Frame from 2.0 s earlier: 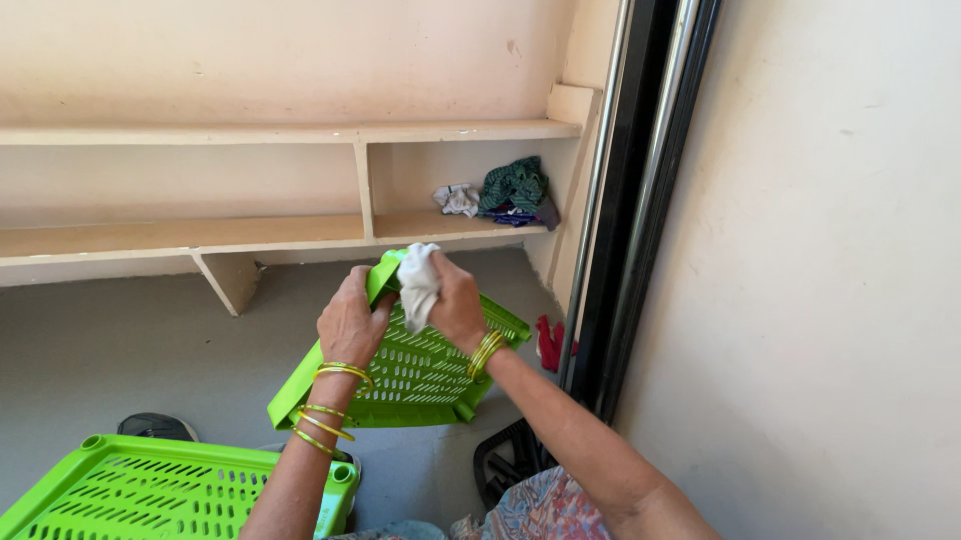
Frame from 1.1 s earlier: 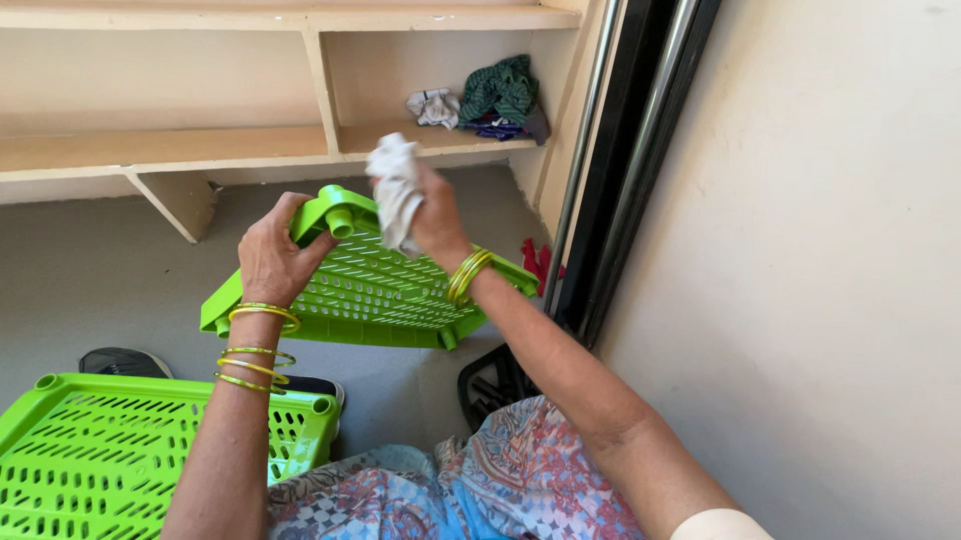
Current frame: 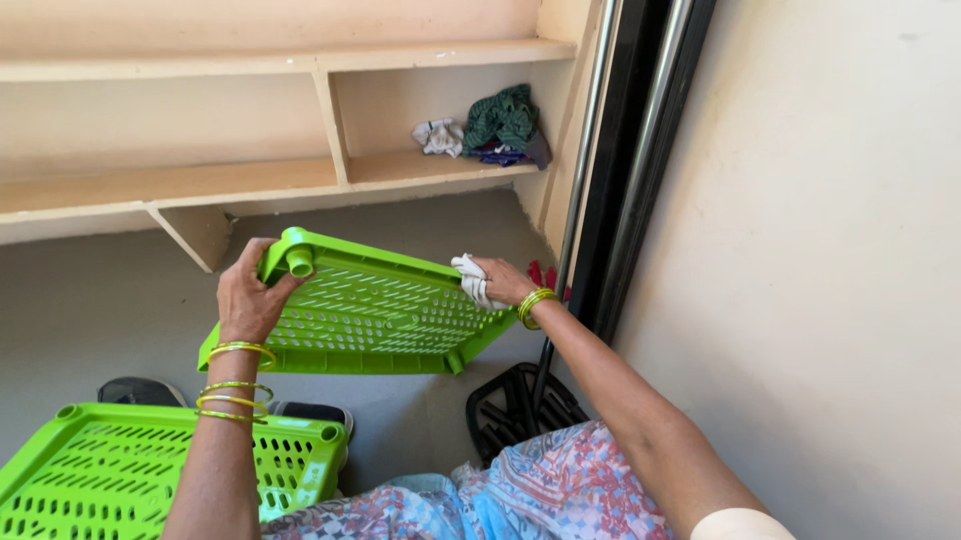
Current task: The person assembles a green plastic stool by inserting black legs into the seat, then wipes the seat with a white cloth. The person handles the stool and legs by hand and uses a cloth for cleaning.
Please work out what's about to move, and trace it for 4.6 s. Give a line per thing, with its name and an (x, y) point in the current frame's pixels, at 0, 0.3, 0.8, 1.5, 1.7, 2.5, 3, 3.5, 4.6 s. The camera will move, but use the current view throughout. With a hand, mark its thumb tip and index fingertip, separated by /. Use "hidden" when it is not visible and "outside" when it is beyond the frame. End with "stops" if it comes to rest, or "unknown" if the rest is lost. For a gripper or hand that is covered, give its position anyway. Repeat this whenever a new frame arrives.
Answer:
green perforated plastic seat: (368, 312) (395, 311) (399, 324) (396, 305) (416, 290) (450, 277) (427, 305) (431, 309) (433, 295)
white wiping cloth: (476, 280) (452, 256) (421, 285) (415, 267) (514, 177) (449, 214) (399, 242) (372, 239) (379, 229)
left hand: (311, 269)/(280, 249) (274, 295)/(240, 247) (410, 297)/(391, 280) (402, 285)/(391, 277) (401, 284)/(384, 277) (404, 307)/(397, 303) (396, 267)/(365, 229) (398, 262)/(376, 232) (402, 288)/(376, 250)
right hand: (460, 283)/(460, 273) (445, 257)/(457, 248) (428, 271)/(421, 266) (425, 250)/(422, 240) (505, 177)/(513, 159) (446, 204)/(448, 174) (397, 225)/(392, 204) (373, 242)/(381, 212) (383, 240)/(376, 219)

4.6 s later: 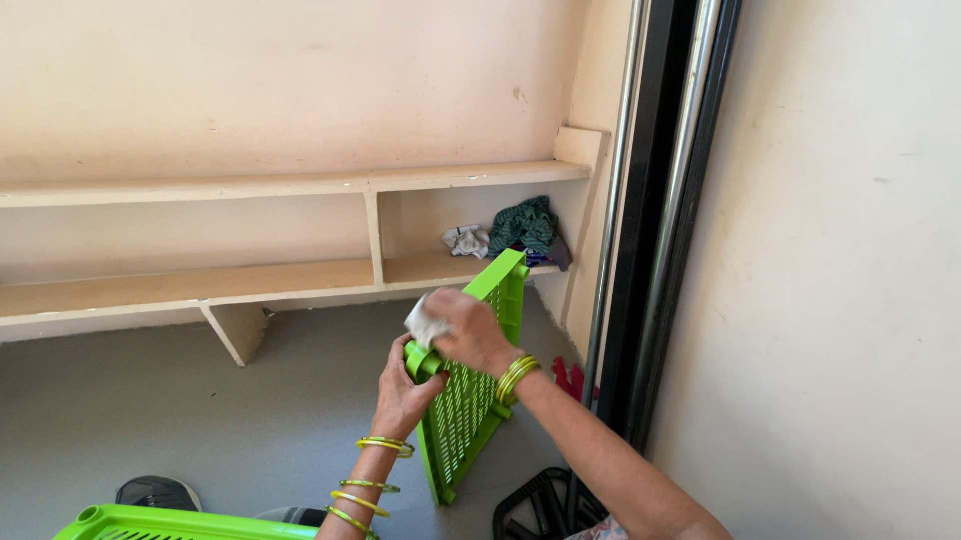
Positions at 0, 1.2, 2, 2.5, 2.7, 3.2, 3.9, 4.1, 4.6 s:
white wiping cloth: (426, 320) (425, 321) (431, 314) (472, 288) (424, 324) (484, 312) (424, 338) (437, 322) (448, 313)
left hand: (441, 374)/(417, 337) (437, 370)/(415, 333) (439, 360)/(410, 333) (438, 362)/(416, 335) (436, 361)/(414, 333) (441, 357)/(413, 329) (394, 327)/(413, 322) (425, 337)/(419, 329) (431, 343)/(422, 329)
right hand: (429, 330)/(424, 311) (424, 335)/(418, 319) (433, 328)/(431, 314) (470, 299)/(468, 284) (430, 338)/(424, 324) (498, 296)/(497, 286) (420, 353)/(422, 336) (443, 336)/(440, 316) (454, 327)/(450, 308)

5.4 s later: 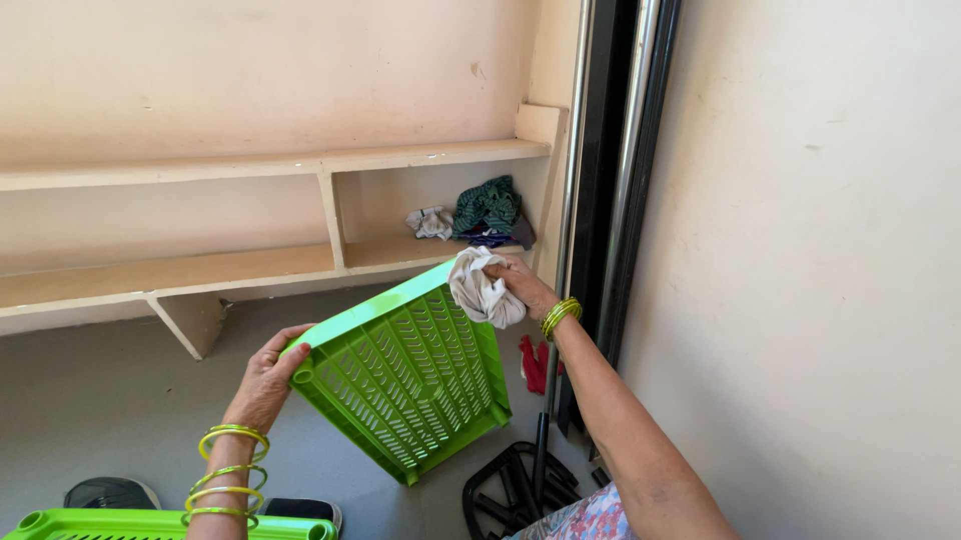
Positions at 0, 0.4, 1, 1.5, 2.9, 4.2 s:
green perforated plastic seat: (405, 372) (406, 375) (383, 382) (394, 387) (392, 381) (377, 381)
white wiping cloth: (483, 287) (461, 293) (440, 329) (415, 291) (417, 307) (442, 342)
left hand: (307, 344)/(318, 331) (330, 345)/(306, 323) (339, 326)/(324, 319) (356, 333)/(342, 325) (358, 331)/(344, 325) (333, 335)/(315, 330)
right hand: (482, 266)/(472, 265) (453, 278)/(447, 271) (446, 309)/(442, 300) (411, 283)/(408, 266) (410, 290)/(416, 277) (439, 329)/(438, 318)

